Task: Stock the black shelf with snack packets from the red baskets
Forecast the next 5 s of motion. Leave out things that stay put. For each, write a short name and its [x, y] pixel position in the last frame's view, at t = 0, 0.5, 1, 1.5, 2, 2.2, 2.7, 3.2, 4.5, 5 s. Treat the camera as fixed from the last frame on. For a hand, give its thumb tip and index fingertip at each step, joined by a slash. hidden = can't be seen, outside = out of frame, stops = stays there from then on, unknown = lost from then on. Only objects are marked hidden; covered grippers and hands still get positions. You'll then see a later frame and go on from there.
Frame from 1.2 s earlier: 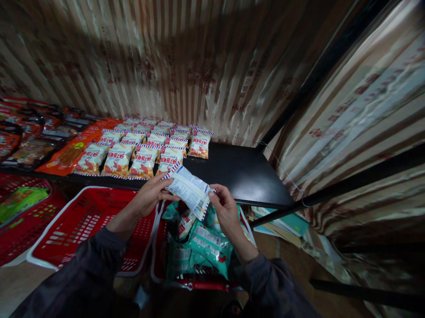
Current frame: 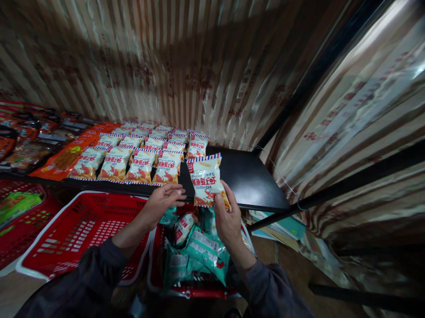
white shrimp snack packet with striped edges: [207, 182] [197, 186] [195, 187] [199, 192] [207, 169] [205, 157] [200, 153] [198, 151] [197, 152] [196, 157]
left hand: [185, 192]/[184, 189] [192, 198]/[187, 191] [192, 196]/[188, 190] [195, 198]/[191, 193] [199, 173]/[197, 169] [198, 167]/[193, 158] [196, 166]/[190, 155] [195, 167]/[190, 155] [195, 172]/[189, 157] [199, 192]/[200, 176]
right hand: [218, 195]/[221, 182] [208, 197]/[206, 190] [202, 202]/[200, 193] [205, 198]/[203, 193] [212, 173]/[209, 171] [210, 160]/[209, 160] [205, 155]/[204, 155] [203, 155]/[202, 156] [202, 157]/[205, 152] [213, 177]/[214, 168]

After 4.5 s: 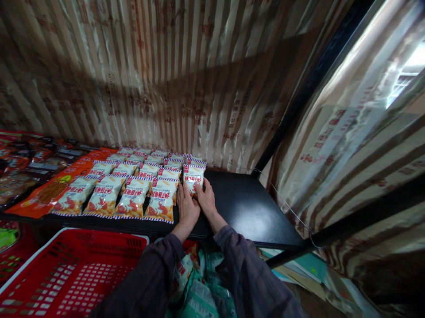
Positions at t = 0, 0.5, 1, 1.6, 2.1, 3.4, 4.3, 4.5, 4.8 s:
white shrimp snack packet with striped edges: [184, 268] [184, 268] [184, 268] [181, 278] [185, 269] [188, 256] [197, 226] [190, 226] [194, 219]
left hand: [191, 201]/[184, 184] [195, 227]/[196, 208] outside/[188, 295] [174, 290]/[179, 279] [175, 282]/[179, 268] [188, 264]/[186, 243] [181, 218]/[176, 216] [175, 213]/[171, 212] [173, 212]/[171, 214]
right hand: [198, 184]/[201, 178] [210, 209]/[211, 197] [209, 271]/[201, 261] [198, 262]/[192, 259] [196, 263]/[189, 261] [195, 246]/[190, 238] [219, 214]/[218, 215] [214, 224]/[214, 225] [215, 228]/[215, 233]

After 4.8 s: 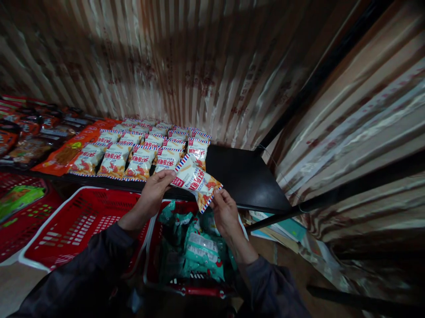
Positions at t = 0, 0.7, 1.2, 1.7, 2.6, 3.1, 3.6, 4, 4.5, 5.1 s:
white shrimp snack packet with striped edges: [197, 181] [185, 184] [182, 184] [186, 184] [194, 199] [207, 190] [203, 177] [204, 173] [192, 179] [187, 188]
left hand: [179, 173]/[176, 176] [168, 167]/[163, 171] [163, 163]/[162, 167] [181, 179]/[176, 167] [196, 194]/[190, 178] [196, 201]/[194, 189] [189, 190]/[185, 179] [186, 189]/[184, 174] [197, 197]/[190, 172] [183, 179]/[187, 175]
right hand: [215, 190]/[215, 194] [196, 202]/[194, 198] [193, 205]/[191, 200] [188, 209]/[188, 205] [215, 183]/[212, 184] [230, 175]/[226, 179] [225, 177]/[216, 177] [205, 186]/[206, 175] [191, 202]/[201, 176] [204, 188]/[201, 178]

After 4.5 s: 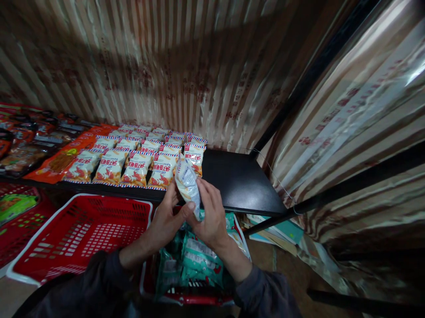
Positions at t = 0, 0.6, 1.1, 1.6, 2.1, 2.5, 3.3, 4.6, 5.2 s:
white shrimp snack packet with striped edges: [187, 184] [183, 193] [182, 191] [182, 191] [182, 191] [181, 191] [190, 187] [200, 184] [200, 180]
left hand: [192, 202]/[185, 177] [178, 184]/[183, 180] [180, 185]/[181, 180] [178, 183]/[182, 180] [175, 182]/[179, 189] [174, 182]/[177, 187] [184, 191]/[187, 190] [187, 198]/[185, 186] [184, 201]/[182, 184]
right hand: [187, 208]/[196, 181] [200, 193]/[197, 183] [193, 197]/[190, 191] [192, 199]/[191, 194] [192, 199]/[192, 195] [190, 201]/[191, 196] [203, 193]/[200, 190] [207, 195]/[205, 186] [205, 191]/[205, 186]

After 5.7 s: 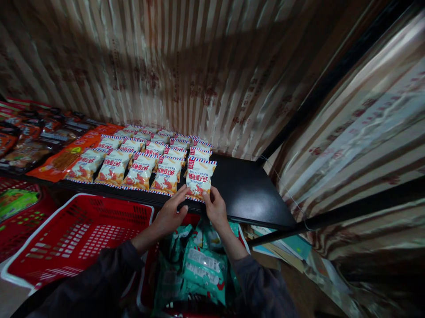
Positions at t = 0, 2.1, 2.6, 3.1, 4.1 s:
teal snack packet: [205, 271] [205, 271] [205, 271] [205, 271] [186, 243]

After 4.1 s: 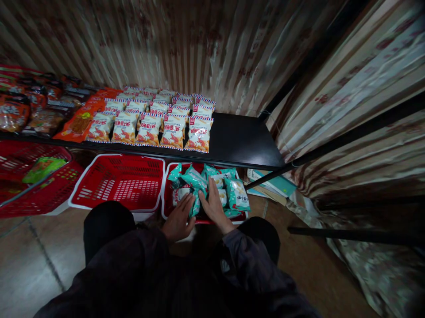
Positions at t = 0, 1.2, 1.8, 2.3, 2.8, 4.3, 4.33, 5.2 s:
teal snack packet: [195, 181] [206, 189] [189, 185] [197, 190] [196, 196] [199, 203] [199, 203] [201, 198]
left hand: [192, 217]/[197, 197] [177, 203]/[179, 194] [179, 206]/[180, 196] [180, 204]/[176, 191] [182, 204]/[179, 195] [187, 214]/[187, 198] [187, 214]/[186, 197] [179, 188]/[175, 184]
right hand: [201, 192]/[208, 178] [219, 196]/[227, 187] [201, 191]/[205, 184] [217, 201]/[223, 190] [231, 209]/[229, 205] [201, 212]/[201, 200] [201, 212]/[201, 201] [212, 195]/[210, 195]

